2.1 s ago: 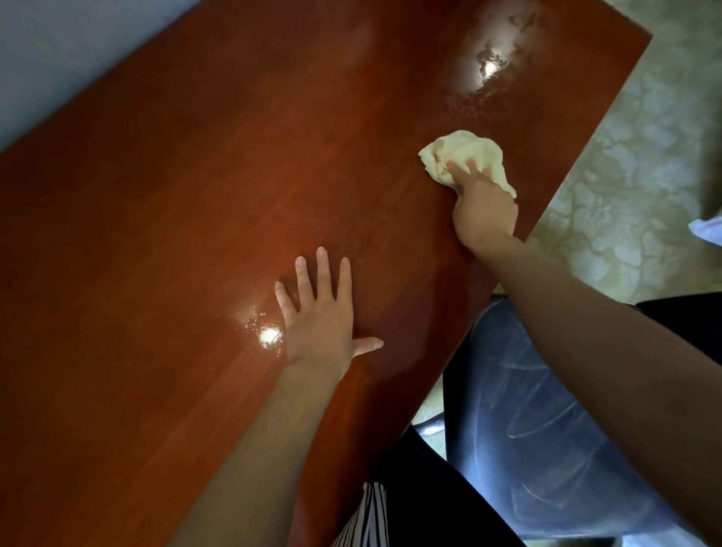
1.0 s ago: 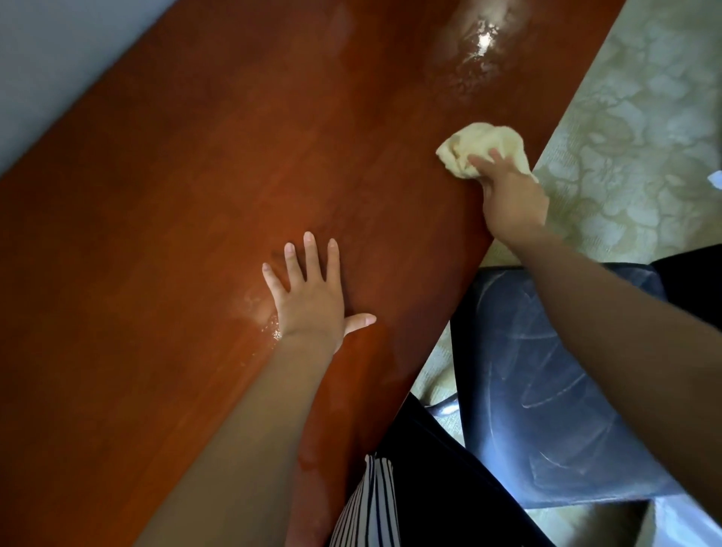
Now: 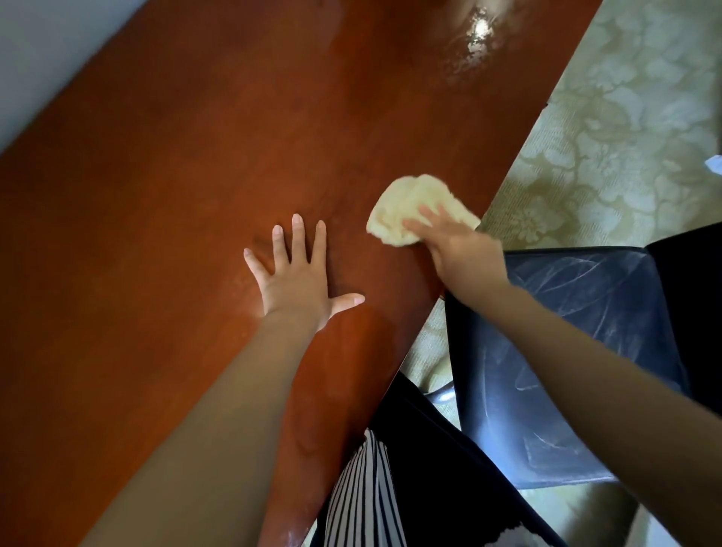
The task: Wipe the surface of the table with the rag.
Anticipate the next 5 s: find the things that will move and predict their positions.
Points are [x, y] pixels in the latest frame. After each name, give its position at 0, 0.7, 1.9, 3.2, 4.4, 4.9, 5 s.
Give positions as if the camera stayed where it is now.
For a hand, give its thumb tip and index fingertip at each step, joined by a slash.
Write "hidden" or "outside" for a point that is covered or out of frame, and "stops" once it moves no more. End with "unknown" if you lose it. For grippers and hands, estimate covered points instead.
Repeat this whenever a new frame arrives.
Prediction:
pale yellow rag: [417, 209] [386, 259] [331, 428] [306, 537] [318, 500] outside outside
left hand: [364, 289]/[317, 217] [313, 405]/[273, 318] outside/[240, 535] outside stops
right hand: [430, 239]/[403, 222] [394, 299]/[372, 267] [352, 455]/[325, 429] outside/[310, 513] [310, 527]/[326, 490] outside outside/[279, 544]

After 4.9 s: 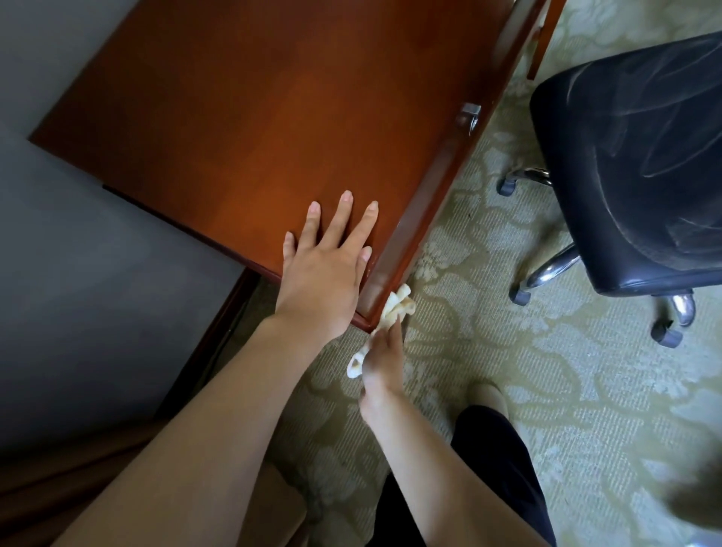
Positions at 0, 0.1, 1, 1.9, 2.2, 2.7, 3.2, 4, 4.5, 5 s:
pale yellow rag: [387, 318] [397, 295] [402, 234] [470, 91] [533, 45] outside [502, 62] outside [491, 106] [511, 67]
left hand: [361, 241]/[368, 193] [361, 241]/[368, 194] [364, 241]/[368, 187] [407, 123]/[409, 101] [471, 19]/outside outside outside outside outside outside
right hand: [383, 328]/[391, 304] [394, 303]/[396, 276] [390, 251]/[401, 216] [469, 95]/[462, 57] [542, 34]/[534, 7] [528, 10]/outside [496, 75]/[502, 45] [539, 5]/outside [481, 123]/[479, 108] [502, 78]/[507, 63]

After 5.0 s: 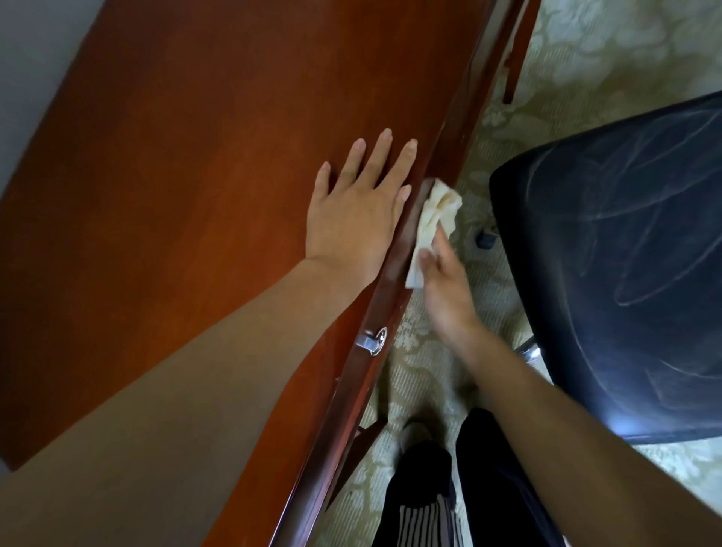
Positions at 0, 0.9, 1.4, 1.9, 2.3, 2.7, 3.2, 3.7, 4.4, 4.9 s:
pale yellow rag: [434, 222] [428, 186] [491, 30] [441, 146] outside outside [503, 12] [509, 27] [504, 53] [469, 161]
left hand: [398, 182]/[404, 131] [403, 181]/[407, 132] [401, 185]/[399, 152] [413, 177]/[412, 134] [442, 13]/outside outside stops
right hand: [423, 242]/[431, 212] [418, 217]/[428, 179] [477, 70]/[487, 33] [430, 174]/[440, 139] [486, 24]/outside outside [477, 51]/[502, 6] [498, 42]/[508, 31] [494, 69]/[503, 60] [461, 170]/[465, 151]

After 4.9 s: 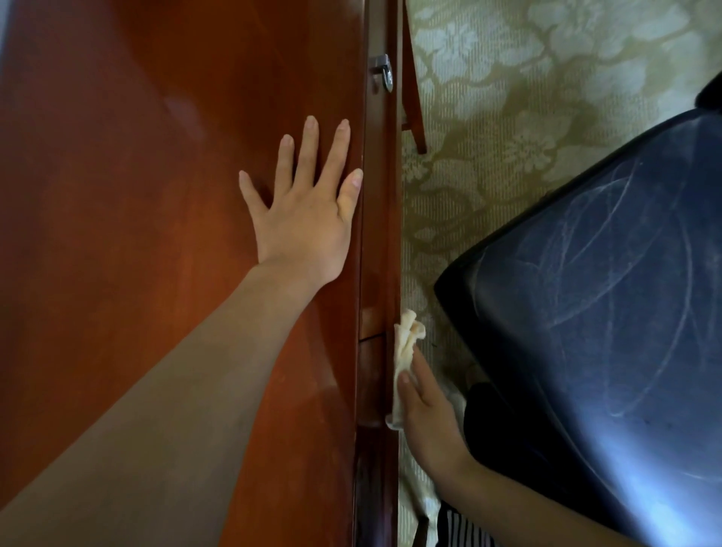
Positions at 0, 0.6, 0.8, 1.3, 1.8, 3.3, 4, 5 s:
pale yellow rag: [404, 353] [397, 158] [390, 175] [381, 218] outside outside outside [400, 199]
left hand: [350, 171]/[337, 119] [353, 173]/[339, 117] [353, 172]/[339, 115] [353, 169]/[340, 111] [343, 67]/[327, 53] outside outside [376, 189]/[358, 128]
right hand: [400, 373]/[396, 337] [393, 175]/[392, 146] [388, 196]/[385, 167] [376, 235]/[379, 195] [370, 11]/outside outside outside [399, 225]/[398, 199]

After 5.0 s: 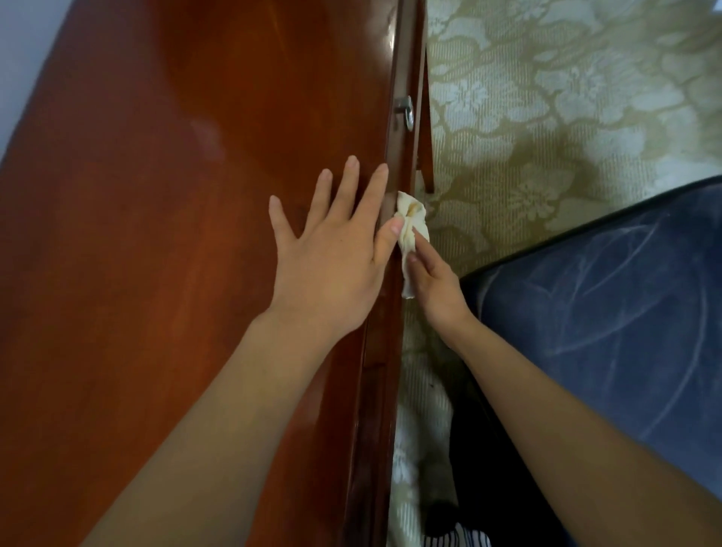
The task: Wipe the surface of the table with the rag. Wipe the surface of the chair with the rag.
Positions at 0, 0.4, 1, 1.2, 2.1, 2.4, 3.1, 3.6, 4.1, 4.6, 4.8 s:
pale yellow rag: [411, 229] [404, 325] [389, 473] [383, 516] outside outside outside outside hidden hidden hidden
left hand: [393, 213]/[380, 155] [395, 398]/[386, 322] [362, 515]/[350, 439] outside/[324, 514] outside outside outside outside unknown
right hand: [407, 255]/[408, 229] [397, 362]/[398, 331] [383, 522]/[389, 467] outside/[385, 506] outside outside outside outside unknown

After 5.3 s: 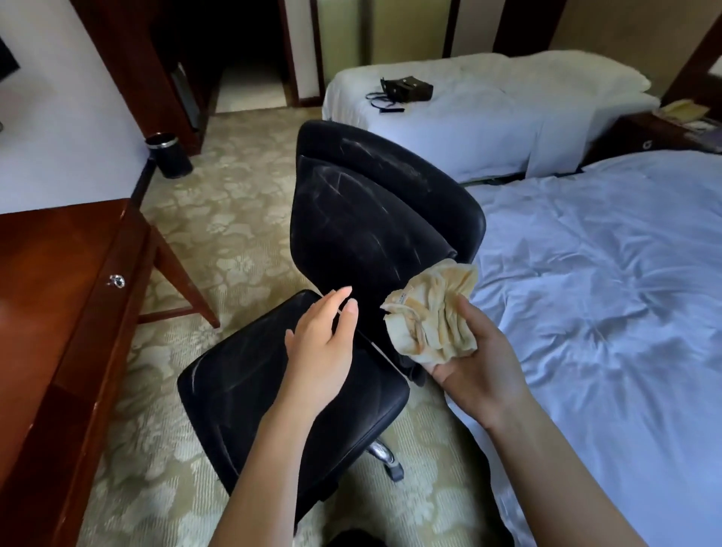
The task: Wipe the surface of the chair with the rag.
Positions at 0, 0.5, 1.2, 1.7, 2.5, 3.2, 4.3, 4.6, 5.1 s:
pale yellow rag: [431, 312] [348, 319] [348, 350] [356, 377] [336, 418] [326, 451] [319, 454] [303, 462] [299, 442]
left hand: [346, 299]/[350, 279] [282, 314]/[291, 303] [259, 402]/[254, 391] [241, 450]/[224, 431] [249, 471]/[229, 451] [248, 468]/[231, 451] [246, 470]/[231, 447] [244, 470]/[232, 446] [238, 466]/[227, 444]
right hand: [445, 300]/[414, 293] [344, 322]/[339, 314] [348, 363]/[342, 351] [356, 390]/[359, 376] [336, 433]/[337, 421] [321, 473]/[324, 460] [319, 474]/[320, 461] [309, 476]/[314, 462] [303, 455]/[299, 448]

